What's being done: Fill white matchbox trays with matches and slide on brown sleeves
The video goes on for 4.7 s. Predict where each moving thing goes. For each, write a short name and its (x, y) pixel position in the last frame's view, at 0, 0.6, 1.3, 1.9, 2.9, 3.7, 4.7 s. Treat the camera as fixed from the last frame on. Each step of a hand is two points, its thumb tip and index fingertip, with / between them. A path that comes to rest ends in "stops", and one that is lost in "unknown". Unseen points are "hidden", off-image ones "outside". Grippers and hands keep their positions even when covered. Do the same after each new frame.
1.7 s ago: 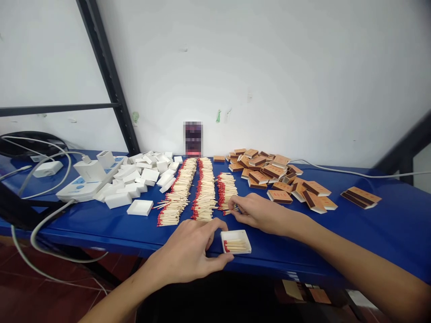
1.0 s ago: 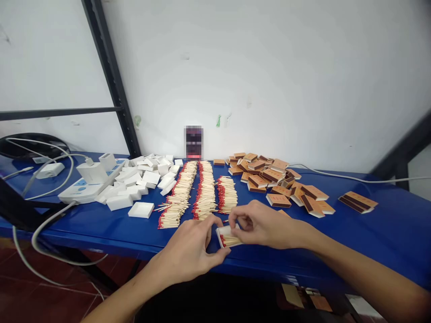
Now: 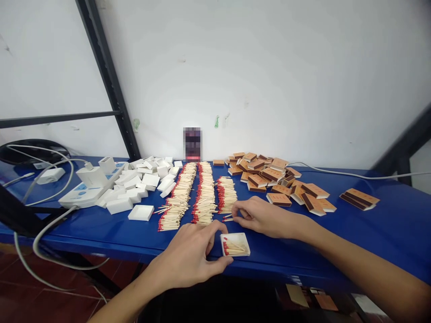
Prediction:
right hand: (235, 218)/(238, 223) (239, 225)/(240, 228) (237, 220)/(238, 221) (233, 215)/(232, 220) (235, 214)/(234, 217) (234, 215)/(228, 216) (235, 219)/(238, 222)

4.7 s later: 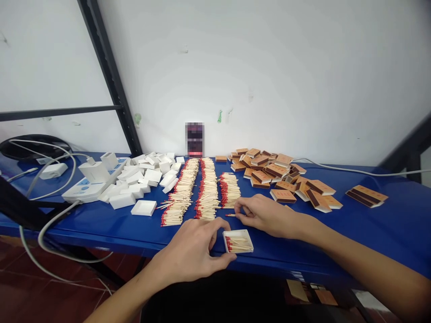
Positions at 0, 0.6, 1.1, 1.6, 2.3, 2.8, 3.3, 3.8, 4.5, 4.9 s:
few red-tipped matches: (232, 215) (233, 233) hidden hidden hidden hidden hidden hidden hidden hidden
right hand: (237, 215)/(241, 218) (237, 233)/(242, 235) (236, 209)/(234, 213) (240, 214)/(245, 218) (239, 210)/(235, 210) (238, 210)/(236, 214) (237, 214)/(238, 216) (237, 215)/(238, 219) (239, 220)/(242, 223) (240, 217)/(246, 222)

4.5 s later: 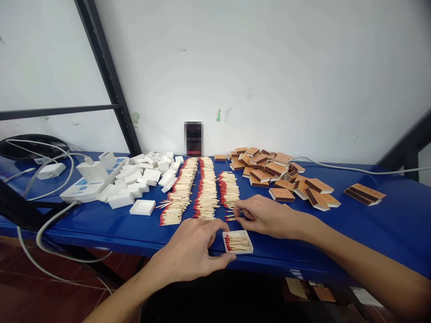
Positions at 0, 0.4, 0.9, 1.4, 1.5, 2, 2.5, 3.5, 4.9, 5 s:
few red-tipped matches: hidden hidden (230, 215) (233, 215) (232, 215) (234, 215) (234, 210) (232, 211) (232, 234) (231, 233)
left hand: (233, 255)/(228, 236) (232, 249)/(226, 233) (231, 251)/(226, 234) (229, 250)/(229, 230) (231, 251)/(228, 232) (232, 252)/(227, 230) (232, 250)/(242, 234) (232, 255)/(241, 235) (231, 248)/(228, 232) (231, 247)/(228, 235)
right hand: (238, 219)/(241, 222) (239, 216)/(245, 220) (238, 218)/(243, 223) (237, 215)/(240, 219) (237, 214)/(241, 219) (240, 218)/(245, 222) (241, 213)/(243, 215) (240, 212)/(242, 216) (238, 237)/(242, 238) (234, 229)/(241, 233)

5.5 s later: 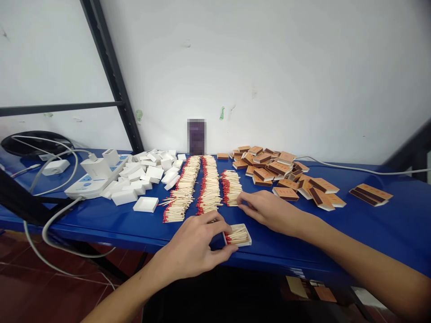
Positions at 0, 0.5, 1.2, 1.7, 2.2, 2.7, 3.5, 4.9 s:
left hand: (236, 246)/(233, 237) (233, 246)/(228, 232) (233, 247)/(230, 232) (233, 245)/(231, 232) (233, 246)/(230, 226) (233, 245)/(230, 227) (233, 247)/(230, 225) (234, 246)/(247, 231)
right hand: (240, 206)/(242, 210) (242, 214)/(246, 216) (240, 211)/(241, 212) (241, 213)/(243, 216) (241, 213)/(242, 216) (239, 213)/(241, 216) (241, 215)/(242, 218) (241, 210)/(240, 213)

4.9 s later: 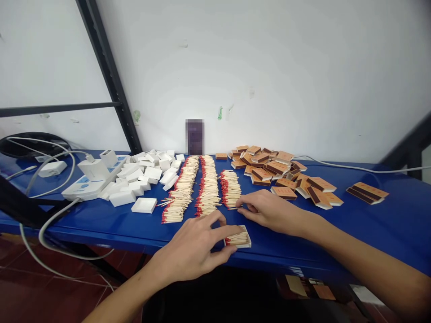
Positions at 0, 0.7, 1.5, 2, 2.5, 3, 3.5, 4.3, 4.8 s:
red-tipped match: hidden (243, 243) (241, 258) (251, 280) (264, 310) (233, 208) (234, 226) hidden hidden
left hand: (233, 246)/(246, 231) (231, 241)/(237, 219) (234, 243)/(233, 229) (234, 245)/(233, 229) (234, 243)/(238, 228) (232, 242)/(246, 233) (233, 244)/(233, 225) (233, 244)/(238, 228) (233, 245)/(236, 229)
right hand: (240, 210)/(239, 213) (243, 215)/(244, 217) (240, 227)/(243, 230) unknown

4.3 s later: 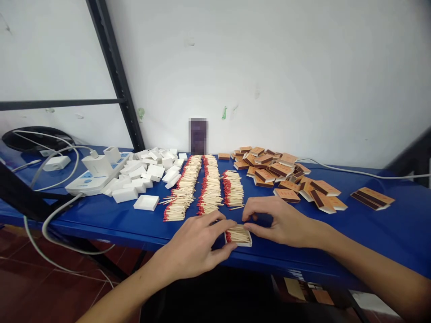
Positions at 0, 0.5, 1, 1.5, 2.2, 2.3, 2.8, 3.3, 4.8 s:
few red-tipped matches: hidden hidden (236, 208) (236, 207) (237, 211) (237, 212) (238, 215) (236, 232) hidden
left hand: (234, 245)/(240, 228) (234, 245)/(238, 230) (235, 244)/(238, 231) (233, 245)/(237, 232) (234, 244)/(238, 231) (234, 245)/(238, 231) (233, 245)/(237, 230) (234, 243)/(230, 232) (234, 243)/(236, 236)
right hand: (245, 224)/(248, 226) (245, 210)/(242, 212) (243, 210)/(237, 210) (243, 210)/(237, 210) (243, 211)/(241, 215) (243, 212)/(244, 215) (245, 216)/(252, 220) (246, 239)/(252, 238) (244, 227)/(247, 231)

